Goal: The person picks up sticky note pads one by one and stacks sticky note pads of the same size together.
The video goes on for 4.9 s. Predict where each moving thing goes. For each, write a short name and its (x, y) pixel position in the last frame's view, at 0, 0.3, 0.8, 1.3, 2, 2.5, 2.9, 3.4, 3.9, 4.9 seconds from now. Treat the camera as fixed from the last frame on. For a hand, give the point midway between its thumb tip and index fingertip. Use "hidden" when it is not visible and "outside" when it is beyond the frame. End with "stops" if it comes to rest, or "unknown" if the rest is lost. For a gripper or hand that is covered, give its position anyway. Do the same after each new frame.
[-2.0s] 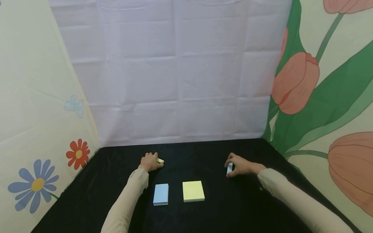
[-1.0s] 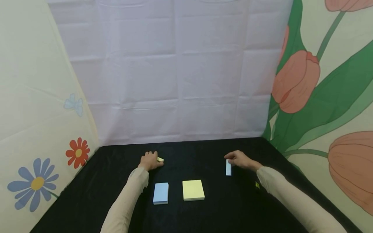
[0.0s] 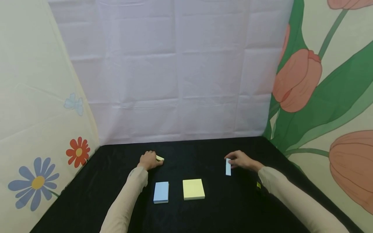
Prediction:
narrow blue sticky note pad: (228, 167) (228, 168) (227, 170) (225, 172) (224, 176) (222, 179) (221, 180) (219, 182) (218, 184) (217, 188)
right hand: (235, 161) (234, 161) (233, 163) (231, 166) (228, 169) (225, 172) (225, 173) (224, 174) (222, 177) (221, 179)

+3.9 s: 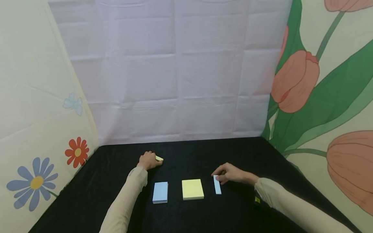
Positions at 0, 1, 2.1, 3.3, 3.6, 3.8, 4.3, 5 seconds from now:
left hand: (165, 161) (165, 162) (165, 162) (166, 160) (163, 160) (164, 160) (161, 158) (159, 154)
right hand: (221, 177) (220, 179) (225, 187) stops

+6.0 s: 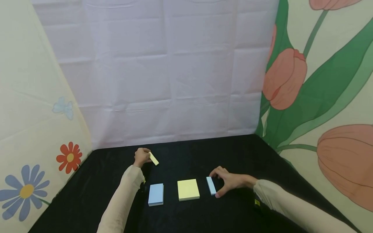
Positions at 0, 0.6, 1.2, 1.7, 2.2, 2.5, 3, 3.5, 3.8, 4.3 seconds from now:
narrow yellow sticky note pad: (154, 159) (158, 160) (162, 161) (167, 163) (172, 163) (177, 163) (187, 167) (193, 168) (195, 169) (202, 171)
left hand: (157, 153) (161, 155) (166, 156) (171, 157) (177, 157) (182, 157) (193, 160) (199, 161) (201, 162) (208, 165)

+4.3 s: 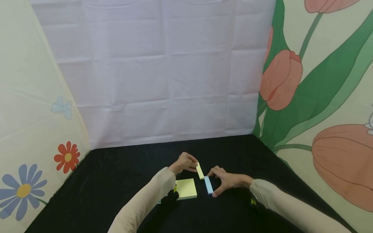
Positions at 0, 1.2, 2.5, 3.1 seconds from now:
narrow yellow sticky note pad: (200, 171) (206, 178) (208, 184) (209, 184)
left hand: (206, 165) (213, 172) (215, 177) (213, 175)

